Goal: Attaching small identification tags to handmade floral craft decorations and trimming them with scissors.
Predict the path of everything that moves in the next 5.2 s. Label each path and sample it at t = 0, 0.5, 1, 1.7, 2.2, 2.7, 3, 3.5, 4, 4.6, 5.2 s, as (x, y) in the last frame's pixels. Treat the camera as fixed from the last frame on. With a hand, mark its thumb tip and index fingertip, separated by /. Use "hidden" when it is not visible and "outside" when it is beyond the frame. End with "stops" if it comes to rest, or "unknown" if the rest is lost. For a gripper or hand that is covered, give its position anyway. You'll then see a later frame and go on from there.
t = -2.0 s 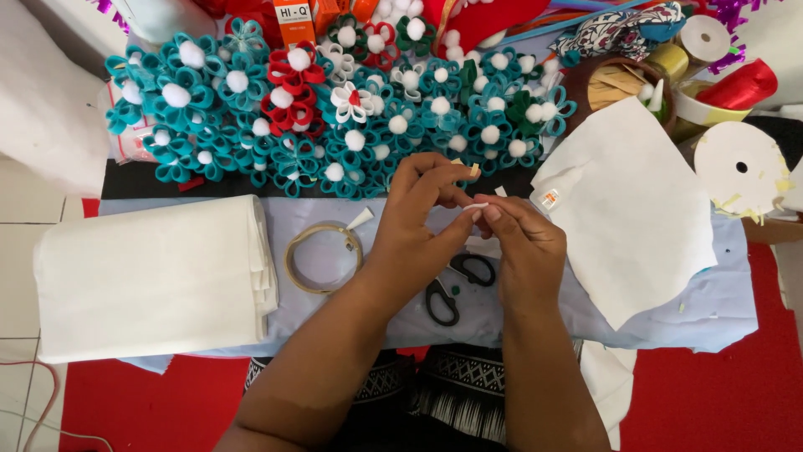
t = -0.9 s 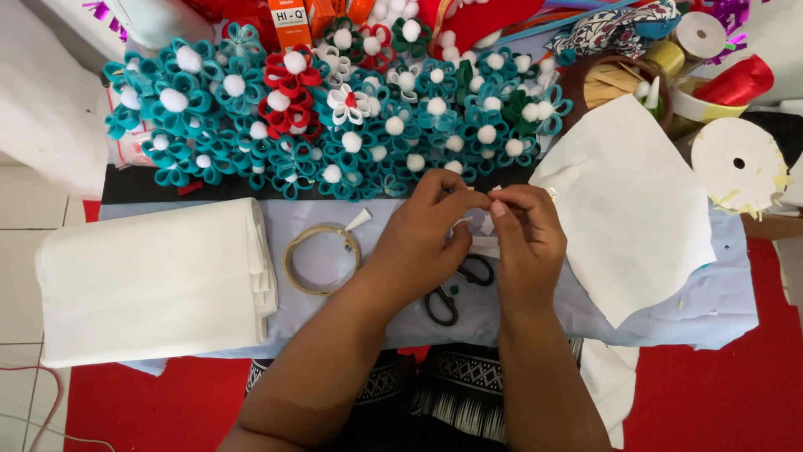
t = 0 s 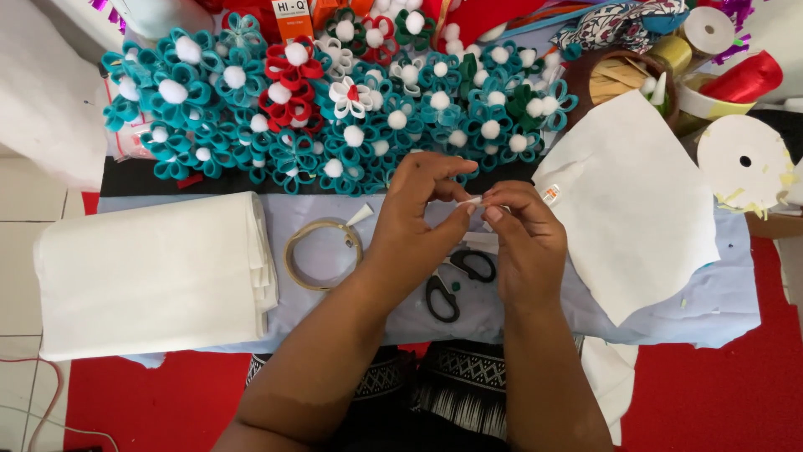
right hand: (493, 207)/(488, 204) (491, 205)/(489, 202) (485, 198)/(484, 194) (484, 197)/(482, 195) (486, 200)/(484, 199) (485, 202)/(483, 201) (484, 203)/(479, 205) (489, 200)/(487, 199) (486, 200)/(486, 201) (484, 199)/(484, 199) (484, 197)/(483, 188)

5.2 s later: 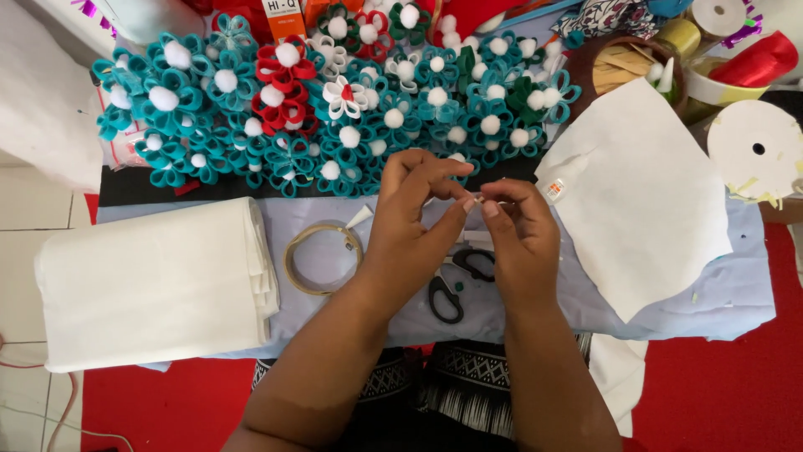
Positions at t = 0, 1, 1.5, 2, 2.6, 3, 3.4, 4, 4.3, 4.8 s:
small white felt strip: (477, 200) (474, 209) (464, 212) (468, 213) (469, 211) (471, 214) (478, 224) (504, 230) (507, 251) (507, 214)
left hand: (464, 198)/(470, 169) (469, 203)/(481, 180) (460, 203)/(479, 177) (464, 204)/(482, 179) (464, 204)/(486, 182) (467, 204)/(492, 185) (473, 215)/(497, 204) (494, 238)/(515, 236) (506, 250)/(504, 210) (484, 217)/(464, 172)
right hand: (485, 201)/(484, 191) (483, 204)/(480, 209) (478, 212)/(478, 209) (479, 210)/(479, 208) (475, 208)/(476, 208) (480, 208)/(476, 208) (490, 212)/(484, 211) (501, 218)/(481, 227) (507, 249)/(496, 253) (502, 215)/(499, 205)

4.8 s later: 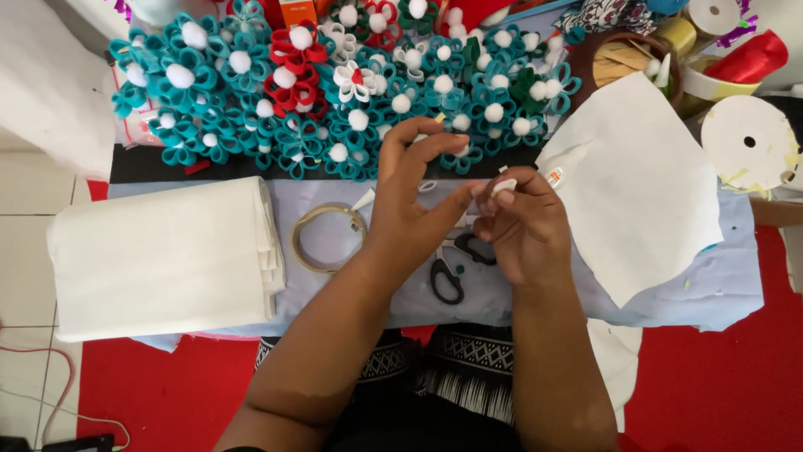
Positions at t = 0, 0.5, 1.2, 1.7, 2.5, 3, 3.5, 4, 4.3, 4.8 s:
small white felt strip: (504, 187) (477, 171) (408, 192) (408, 192) (408, 192) (408, 192) (408, 192) hidden hidden hidden
left hand: (483, 188)/(464, 143) (458, 173)/(450, 140) (399, 149)/(410, 132) (405, 143)/(411, 130) (393, 145)/(396, 132) (451, 168)/(466, 153) (449, 164)/(465, 152) (466, 179)/(482, 158) (483, 189)/(493, 160) (482, 186)/(481, 149)
right hand: (500, 194)/(497, 185) (512, 191)/(518, 173) (488, 191)/(509, 176) (501, 195)/(490, 179) (479, 192)/(493, 187) (509, 172)/(511, 168) (526, 178)/(519, 173) (514, 178)/(535, 153) (502, 186)/(538, 161) (502, 190)/(535, 156)

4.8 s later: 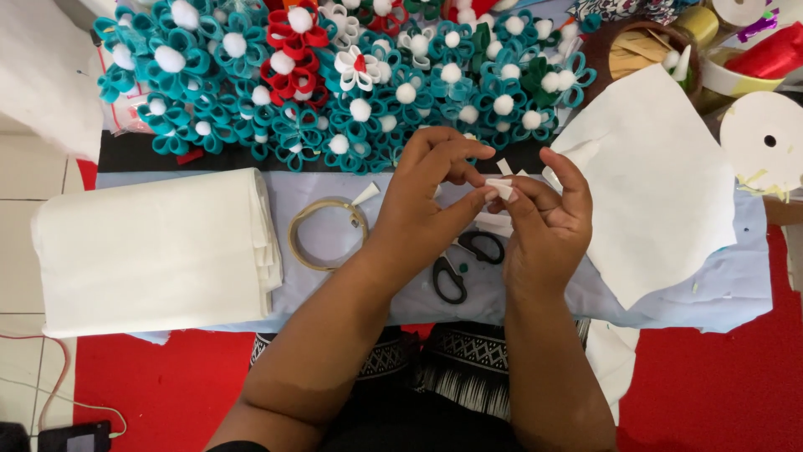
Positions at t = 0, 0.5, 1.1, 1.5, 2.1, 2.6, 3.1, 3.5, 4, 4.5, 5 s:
small white felt strip: (499, 187) (495, 188) (496, 210) (493, 222) (483, 199) (484, 187) (483, 188) (477, 182) (480, 186) (480, 187) (484, 192)
left hand: (490, 188)/(492, 150) (487, 188)/(489, 149) (489, 208)/(484, 130) (492, 216)/(478, 113) (478, 197)/(488, 129) (478, 186)/(486, 136) (481, 191)/(494, 146) (474, 182)/(480, 142) (478, 188)/(480, 146) (479, 188)/(485, 152) (484, 192)/(494, 159)
right hand: (510, 191)/(546, 156) (514, 189)/(544, 158) (523, 183)/(530, 171) (525, 188)/(509, 186) (526, 187)/(527, 181) (490, 192)/(524, 161) (487, 193)/(528, 162) (504, 190)/(500, 191) (497, 190)/(494, 192) stops

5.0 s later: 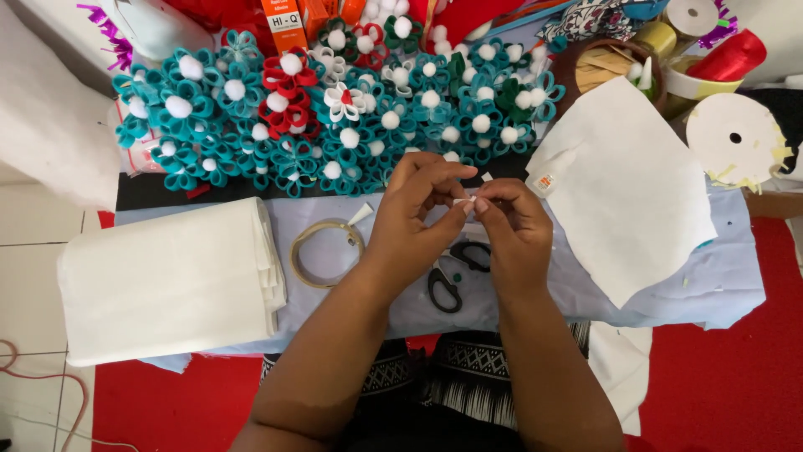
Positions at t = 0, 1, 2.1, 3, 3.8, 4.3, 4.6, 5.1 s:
small white felt strip: (465, 201) (467, 204) (472, 227) (495, 213) (465, 192) (438, 195) stops
black-handled scissors: (450, 262) (450, 262) (450, 262) (450, 262) (450, 262) (450, 262) (450, 262) (439, 279)
left hand: (466, 201)/(471, 170) (464, 197)/(464, 167) (474, 214)/(484, 181) (483, 214)/(449, 146) (458, 197)/(454, 162) (398, 164)/(398, 143) (423, 175)/(431, 161) (420, 172)/(429, 159)
right hand: (479, 196)/(478, 196) (477, 200)/(472, 201) (480, 213)/(478, 216) (490, 219)/(482, 207) (480, 203)/(478, 199) (452, 197)/(459, 198) (458, 205)/(463, 199) (428, 294)/(436, 257)

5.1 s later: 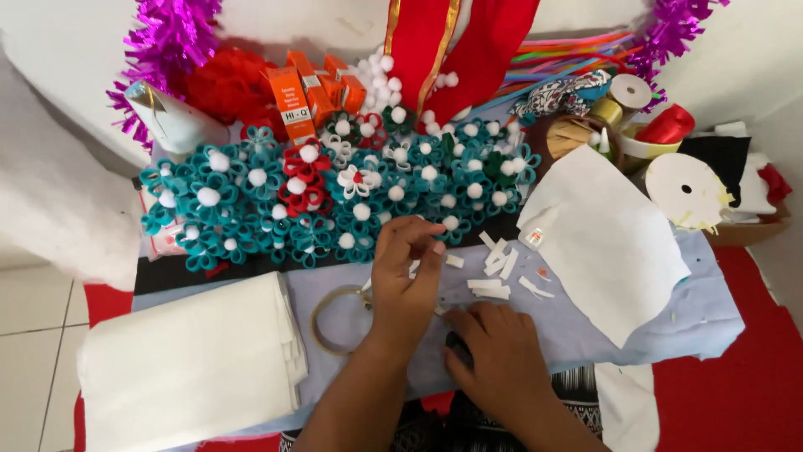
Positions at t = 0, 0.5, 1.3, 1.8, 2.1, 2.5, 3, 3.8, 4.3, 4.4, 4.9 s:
black-handled scissors: (457, 339) (489, 362) (579, 312) (579, 312) (579, 312) (579, 312) (579, 312) (579, 312) (579, 312) (579, 312) hidden
white felt sheet: (605, 241) (605, 241) (605, 241) (596, 238) (573, 242) (567, 250) (567, 250) (555, 250) (601, 238) (607, 236) (606, 225)
small red felt piece: hidden hidden hidden hidden hidden hidden (658, 249) (603, 330) (675, 301) (692, 299) (549, 250)
left hand: (436, 245)/(442, 233) (419, 240)/(424, 228) (463, 257)/(471, 240) (483, 272)/(495, 255) (486, 270)/(502, 257) (488, 272)/(502, 260) (491, 275)/(502, 261) (491, 277)/(503, 262) (487, 276)/(502, 265) (487, 278)/(501, 265) (481, 290)/(491, 271)
right hand: (446, 355)/(449, 318) (481, 385)/(480, 334) (656, 285)/(697, 286) (645, 259)/(672, 253) (569, 285)/(576, 277) (662, 271)/(662, 265) (667, 255)/(663, 245) (613, 335)/(594, 312) (671, 296)/(673, 291) (690, 296)/(699, 285) (548, 245)/(560, 239)

